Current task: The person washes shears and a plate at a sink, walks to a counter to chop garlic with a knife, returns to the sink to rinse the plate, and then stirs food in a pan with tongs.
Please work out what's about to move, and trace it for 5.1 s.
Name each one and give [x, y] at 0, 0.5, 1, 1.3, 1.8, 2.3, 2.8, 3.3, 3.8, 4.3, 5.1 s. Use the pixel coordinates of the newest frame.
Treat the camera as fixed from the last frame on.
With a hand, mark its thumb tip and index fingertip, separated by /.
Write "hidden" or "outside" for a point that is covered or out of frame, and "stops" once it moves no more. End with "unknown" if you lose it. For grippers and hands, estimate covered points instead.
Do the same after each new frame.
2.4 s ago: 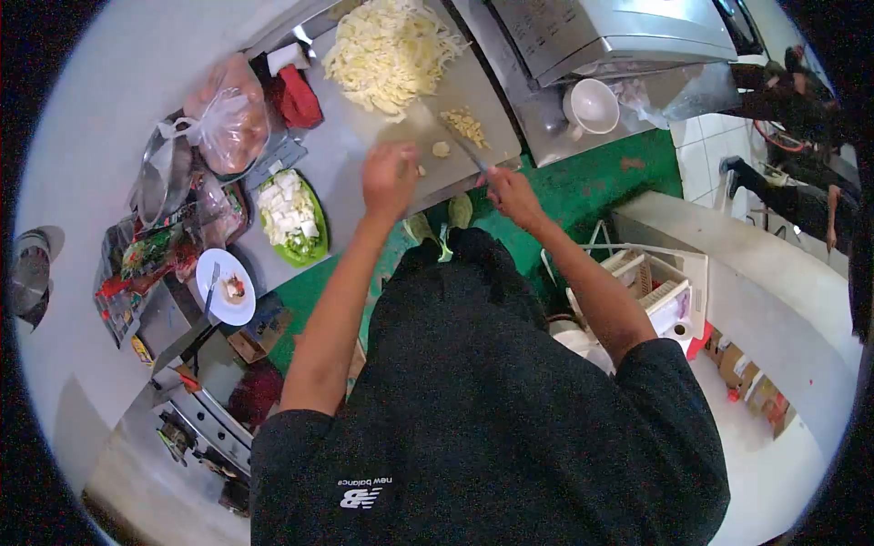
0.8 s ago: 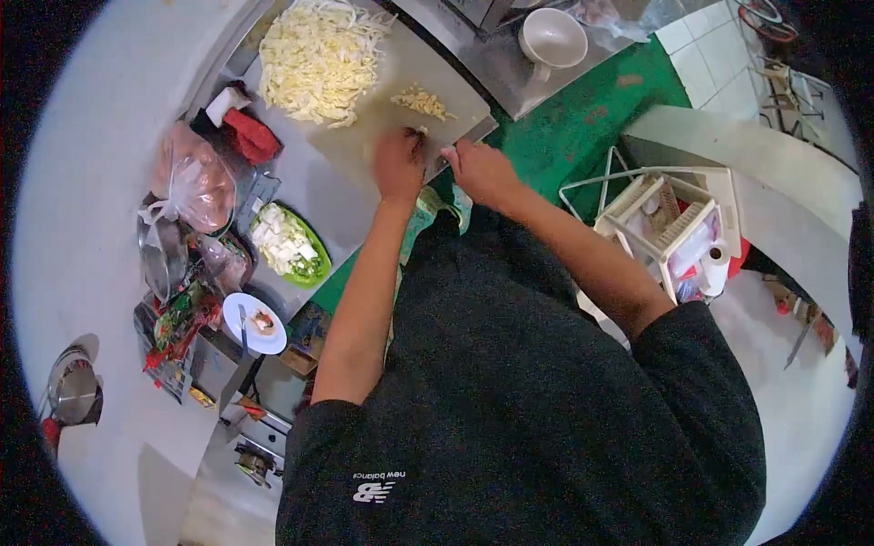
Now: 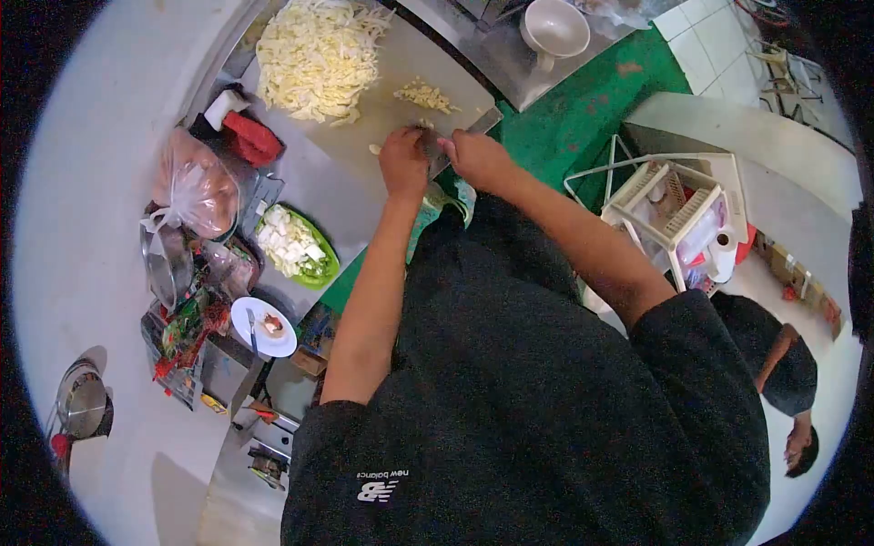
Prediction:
kitchen knife: [432, 138] [430, 138] [427, 138] [426, 138] [426, 142] [410, 135] [435, 144] [449, 119] [421, 138] [432, 136] [437, 138]
garlic clove: [374, 149] [374, 149] [374, 149] [374, 149] [374, 149] [374, 149] [373, 150] [402, 136] hidden hidden hidden
left hand: [422, 136]/[424, 128] [418, 134]/[420, 128] [415, 133]/[414, 129] [414, 130]/[405, 131] [413, 134]/[403, 135] [385, 165]/[365, 159] [377, 156]/[357, 151] [401, 133]/[391, 135] [359, 116]/[350, 118] [402, 76]/[386, 64] [406, 71]/[390, 61]
right hand: [439, 137]/[458, 142] [437, 137]/[455, 145] [439, 141]/[458, 152] [435, 141]/[455, 146] [433, 146]/[452, 150] [431, 144]/[452, 151] [453, 145]/[472, 136] [468, 122]/[486, 122] [452, 142]/[460, 126] [444, 143]/[475, 141] [446, 134]/[484, 151]

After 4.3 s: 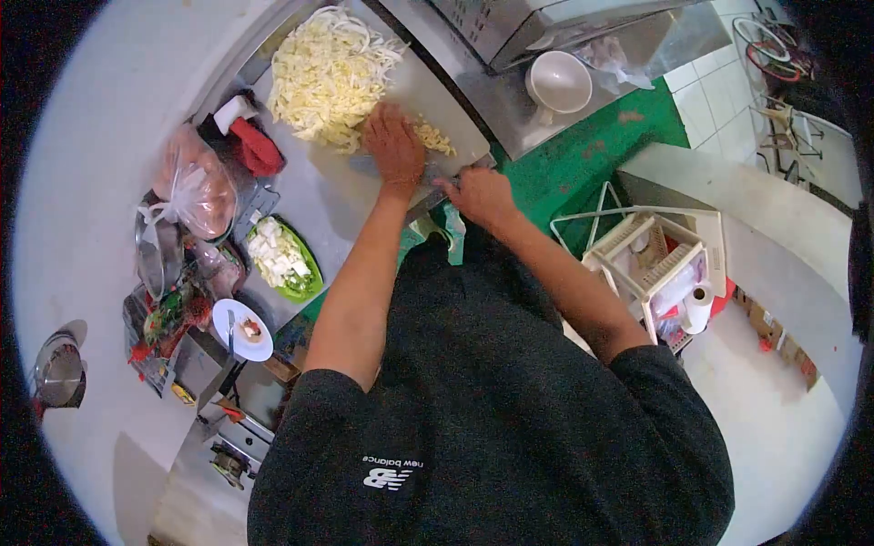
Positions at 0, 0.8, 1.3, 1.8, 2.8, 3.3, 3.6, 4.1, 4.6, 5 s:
left hand: [406, 114]/[392, 100] [410, 108]/[397, 95] [411, 107]/[395, 95] [339, 129]/[333, 128] [416, 169]/[407, 162] [421, 171]/[418, 166] [424, 170]/[419, 164] [426, 173]/[422, 167] [422, 170]/[420, 165] [391, 144]/[378, 137]
right hand: [436, 185]/[466, 185] [439, 175]/[473, 195] [438, 177]/[472, 194] [449, 192]/[462, 177] [464, 191]/[472, 184] [455, 185]/[469, 187] [451, 185]/[467, 185] [441, 181]/[457, 184] stops

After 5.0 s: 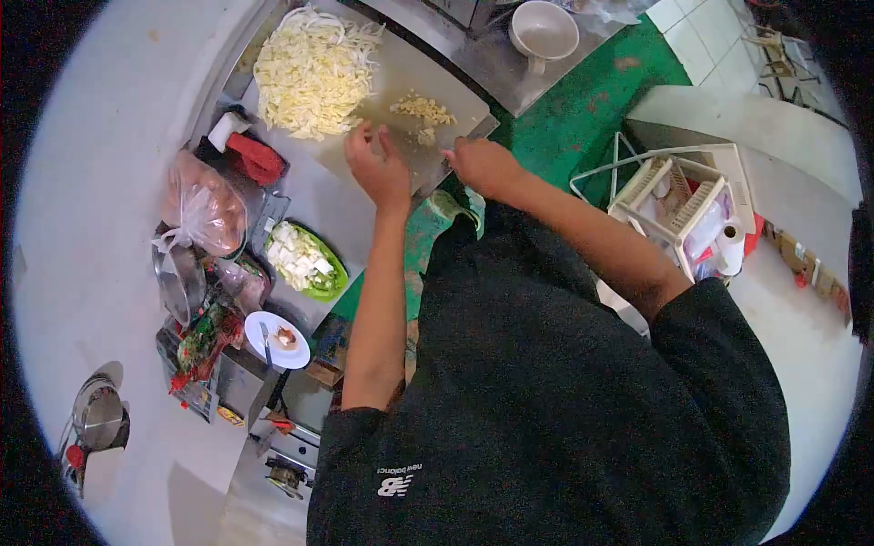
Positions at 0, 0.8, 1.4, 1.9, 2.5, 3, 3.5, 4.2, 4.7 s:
kitchen knife: [426, 146] [427, 146] [420, 144] [424, 137] [413, 130] [416, 148] [405, 136] [413, 113] [408, 126]
strip of cabbage: [357, 140] [357, 140] [357, 140] [357, 140] [357, 140] [357, 140] [357, 140] [327, 142] hidden
left hand: [386, 121]/[372, 118] [398, 95]/[394, 73] [409, 152]/[397, 149] [422, 145]/[408, 140] [417, 148]/[411, 143] [406, 155]/[401, 155] [385, 179]/[371, 177] [342, 140]/[335, 142] [404, 163]/[392, 161]
right hand: [443, 151]/[462, 154] [439, 151]/[457, 153] [438, 151]/[457, 153] [443, 149]/[464, 148] [443, 142]/[460, 143] [444, 146]/[463, 143] [442, 138]/[461, 135] [447, 124]/[469, 118] [443, 141]/[463, 133]

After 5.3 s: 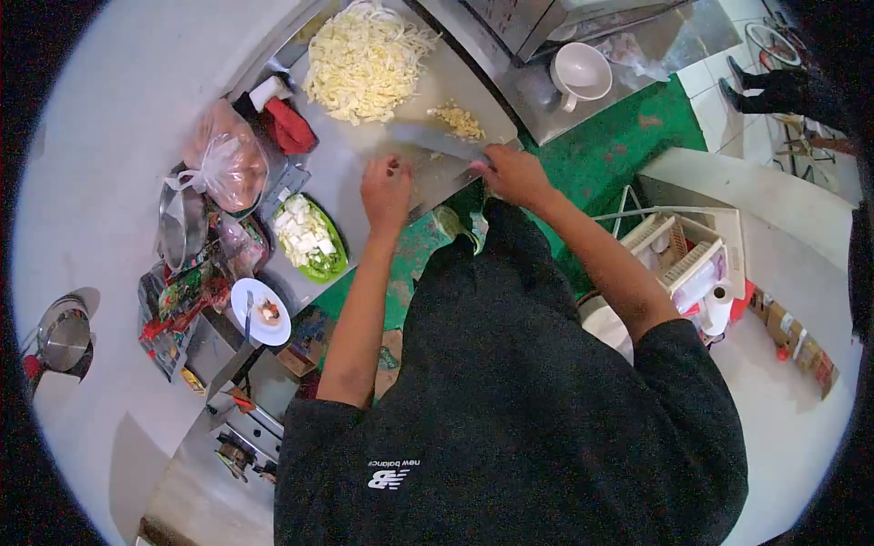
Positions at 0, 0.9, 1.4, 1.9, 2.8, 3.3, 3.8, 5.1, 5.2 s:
kitchen knife: [444, 142] [461, 149] [463, 147] [440, 151] [443, 164] [455, 166] [454, 162] [440, 144] [440, 147]
left hand: [409, 161]/[397, 151] [450, 169]/[463, 129] [440, 171]/[455, 131] [417, 157]/[409, 148] [417, 127]/[409, 121] [428, 102]/[412, 88] [429, 98]/[407, 81] [369, 131]/[362, 128] [384, 143]/[377, 137]
right hand: [474, 163]/[488, 152] [476, 159]/[488, 148] [478, 156]/[495, 148] [469, 167]/[481, 155] [465, 170]/[479, 163] [467, 172]/[487, 170] [466, 166]/[499, 179] [475, 167]/[487, 156] [475, 163]/[485, 155]

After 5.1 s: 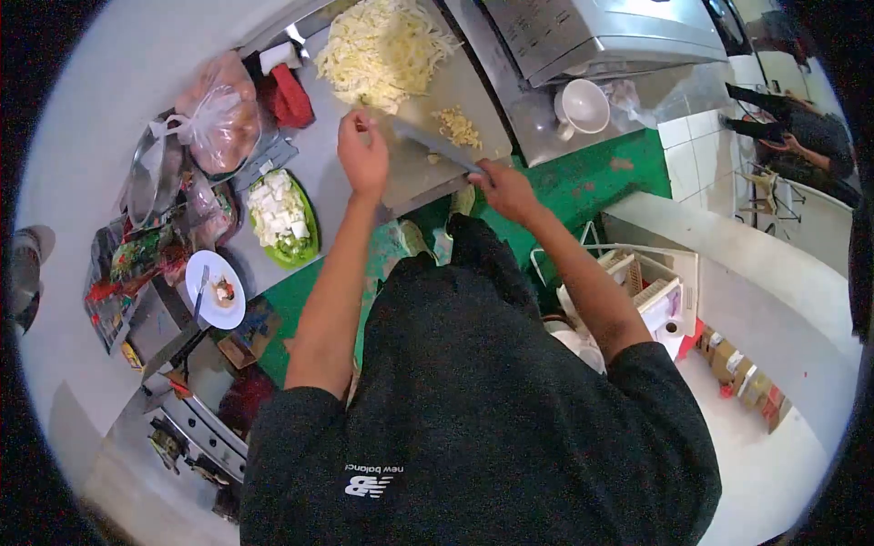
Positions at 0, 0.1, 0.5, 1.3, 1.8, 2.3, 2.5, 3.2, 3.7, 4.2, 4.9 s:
left hand: [380, 116]/[372, 112] [389, 132]/[382, 125] [430, 161]/[430, 145] [437, 158]/[432, 144] [429, 152]/[426, 144] [427, 150]/[423, 142] [432, 157]/[432, 150] stops
right hand: [470, 174]/[481, 167] [472, 171]/[480, 165] [484, 164]/[484, 170] [469, 169]/[477, 168] [467, 171]/[477, 171] [463, 172]/[474, 174] [461, 171]/[473, 175] [462, 173]/[474, 181] [460, 168]/[472, 176] [456, 165]/[467, 170] [457, 165]/[460, 166]

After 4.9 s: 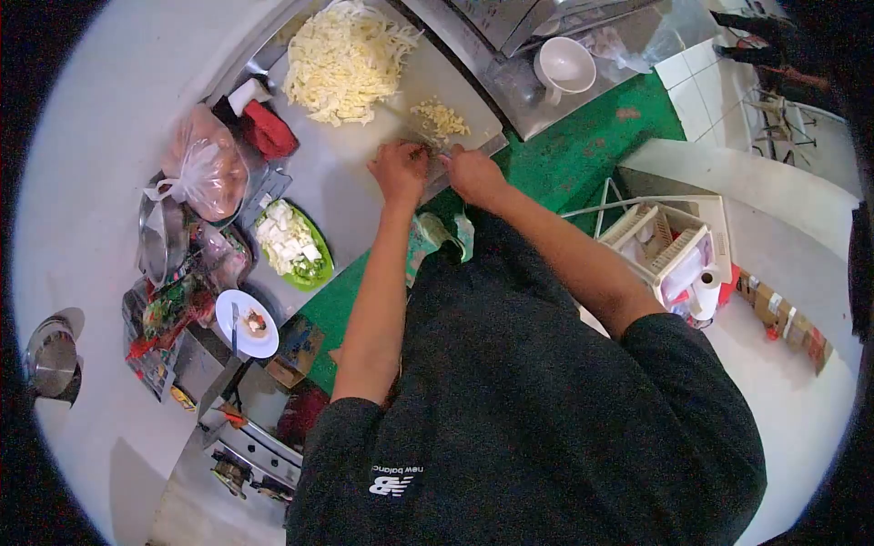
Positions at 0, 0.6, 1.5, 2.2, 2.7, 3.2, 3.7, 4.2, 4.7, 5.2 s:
garlic clove: [427, 147] [427, 148] hidden hidden hidden hidden [402, 145] [413, 147] [421, 150] [428, 153]
left hand: [424, 150]/[419, 147] [423, 150]/[419, 146] [424, 151]/[419, 145] [421, 149]/[418, 144] [423, 149]/[418, 146] [425, 147]/[420, 144] [402, 144]/[390, 136] [405, 152]/[398, 151] [417, 152]/[417, 149] [427, 154]/[426, 150]
right hand: [446, 157]/[451, 157] [448, 158]/[444, 153] [442, 160]/[446, 156] [442, 158]/[455, 163] [441, 161]/[456, 163] [441, 153]/[456, 147] [459, 139]/[477, 138] [451, 152]/[465, 154] [450, 161]/[466, 163] [451, 167]/[468, 171]

